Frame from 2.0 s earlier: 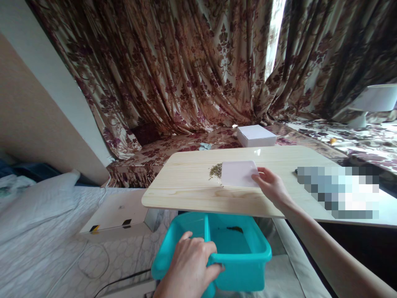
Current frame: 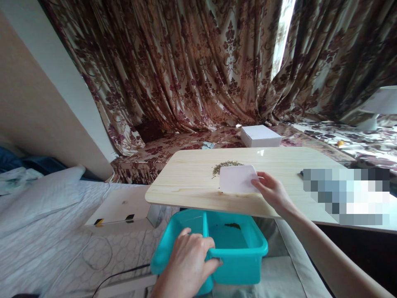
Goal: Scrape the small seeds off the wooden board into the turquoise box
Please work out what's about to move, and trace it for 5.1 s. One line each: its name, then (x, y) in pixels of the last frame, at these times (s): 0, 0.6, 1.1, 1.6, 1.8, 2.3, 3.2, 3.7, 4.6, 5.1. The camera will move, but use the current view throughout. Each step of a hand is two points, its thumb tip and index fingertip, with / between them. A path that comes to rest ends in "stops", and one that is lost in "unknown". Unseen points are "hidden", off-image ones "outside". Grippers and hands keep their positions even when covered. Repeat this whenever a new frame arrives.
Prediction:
white plastic scraper card: (238, 180) (235, 181) (237, 194) (271, 178) (258, 176) (246, 177) (271, 171) (274, 172) (274, 176) (275, 175)
turquoise divided plastic box: (210, 244) (205, 243) (204, 243) (255, 250) (262, 250) (263, 249) (246, 246) (225, 245) (240, 253) (240, 250)
pile of small green seeds: (226, 166) (227, 165) (232, 169) (232, 169) (232, 169) (223, 168) (232, 170) (235, 170) stops
left hand: (219, 258)/(215, 256) (213, 255)/(208, 258) (213, 256)/(207, 258) (267, 277)/(257, 265) (276, 277)/(266, 262) (276, 274)/(265, 266) (257, 273)/(248, 259) (233, 268)/(231, 260) (252, 276)/(244, 265) (251, 279)/(243, 266)
right hand: (251, 178)/(251, 176) (248, 180)/(248, 179) (252, 192)/(250, 190) (283, 183)/(285, 178) (270, 179)/(270, 177) (257, 180)/(258, 179) (284, 175)/(283, 172) (289, 175)/(286, 172) (292, 178)/(289, 175) (292, 177)/(289, 174)

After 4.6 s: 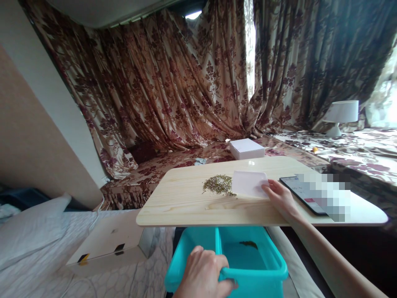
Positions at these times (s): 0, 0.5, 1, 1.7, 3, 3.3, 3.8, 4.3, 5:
white plastic scraper card: (250, 185) (250, 184) (255, 186) (255, 188) (252, 189) (252, 191) (251, 190) (251, 194) (246, 198)
right hand: (262, 185)/(261, 183) (263, 184)/(261, 182) (269, 187)/(268, 183) (268, 187)/(267, 185) (265, 188)/(264, 185) (265, 190)/(263, 186) (263, 190)/(261, 188) (264, 190)/(262, 189) (258, 193)/(257, 193)

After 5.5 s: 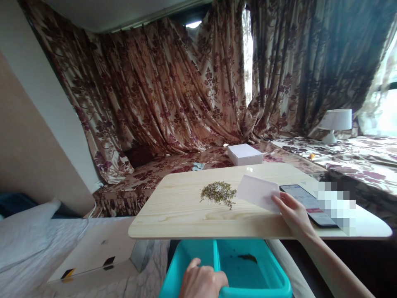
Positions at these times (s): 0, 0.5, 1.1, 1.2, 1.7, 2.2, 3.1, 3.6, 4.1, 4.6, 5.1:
white plastic scraper card: (257, 193) (252, 196) (251, 197) (250, 198) (251, 197) (250, 199) (247, 200) (245, 200) (250, 201) (249, 200) (247, 200)
turquoise divided plastic box: (222, 272) (222, 276) (230, 281) (231, 284) (231, 286) (226, 285) (225, 281) stops
left hand: outside/(226, 294) outside outside outside outside outside outside outside outside stops
right hand: (271, 194)/(271, 193) (266, 198)/(265, 193) (265, 200)/(262, 196) (263, 200)/(261, 196) (265, 197)/(263, 195) (263, 198)/(261, 195) (260, 199)/(258, 196) stops

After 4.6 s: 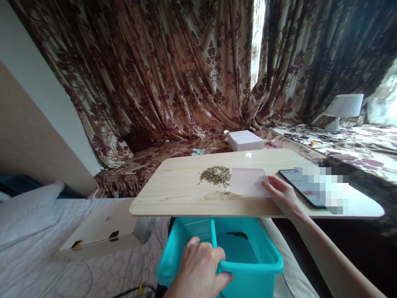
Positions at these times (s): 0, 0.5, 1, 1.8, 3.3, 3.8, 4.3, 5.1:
white plastic scraper card: (249, 181) (247, 182) (247, 182) (245, 182) (241, 183) (244, 186) (246, 189) (243, 190)
turquoise divided plastic box: (218, 252) (219, 252) (218, 252) (218, 252) (214, 251) (212, 250) stops
left hand: (230, 276)/(224, 269) (230, 276)/(223, 267) (230, 277)/(223, 267) (230, 277)/(223, 268) (222, 274)/(217, 265) (220, 272)/(215, 264) (218, 270)/(214, 264) (217, 267)/(213, 264)
right hand: (262, 181)/(261, 178) (260, 181)/(259, 178) (260, 181)/(259, 178) (259, 182)/(258, 178) (255, 185)/(254, 181) (258, 187)/(257, 185) (260, 191)/(260, 188) (256, 188)/(257, 186)

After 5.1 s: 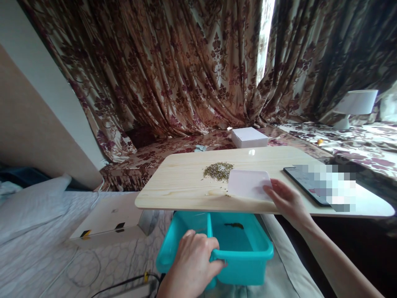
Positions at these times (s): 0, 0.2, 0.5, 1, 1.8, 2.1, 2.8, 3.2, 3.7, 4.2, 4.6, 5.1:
white plastic scraper card: (249, 185) (249, 186) (252, 198) (243, 180) (242, 197) (241, 177) (236, 193) (259, 183) (262, 180) (259, 176) (257, 174) (255, 175)
turquoise divided plastic box: (215, 245) (215, 245) (215, 246) (214, 246) (211, 245) (210, 243) (209, 237) (213, 239) (242, 232) (237, 237) (232, 242) (223, 240)
left hand: (222, 260)/(218, 257) (222, 260)/(218, 256) (222, 262)/(218, 257) (222, 261)/(217, 257) (218, 259)/(214, 257) (219, 262)/(215, 254) (214, 259)/(212, 252) (222, 262)/(217, 252) (240, 254)/(246, 254) unknown
right hand: (262, 184)/(263, 182) (262, 187)/(262, 184) (268, 197)/(267, 193) (255, 180)/(256, 179) (257, 193)/(257, 193) (253, 179)/(255, 178) (252, 194)/(251, 193) (272, 188)/(273, 184) (277, 183)/(278, 181) (271, 177)/(272, 175) (271, 176)/(270, 173) (270, 177)/(269, 175)

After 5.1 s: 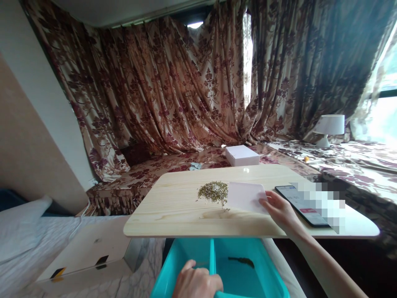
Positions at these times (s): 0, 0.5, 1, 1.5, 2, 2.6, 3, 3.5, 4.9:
white plastic scraper card: (246, 197) (248, 199) (247, 201) (248, 205) (246, 204) (244, 205) (242, 206) (242, 206) (252, 204)
turquoise divided plastic box: (217, 272) (214, 273) (212, 274) (211, 276) (211, 274) (210, 272) (209, 273) (209, 275) (225, 275)
right hand: (259, 198)/(258, 196) (259, 200)/(259, 197) (258, 202)/(258, 198) (259, 205)/(260, 201) (259, 205)/(259, 201) (256, 205)/(256, 203) (255, 206)/(254, 204) (254, 205)/(254, 203) (263, 206)/(264, 202)

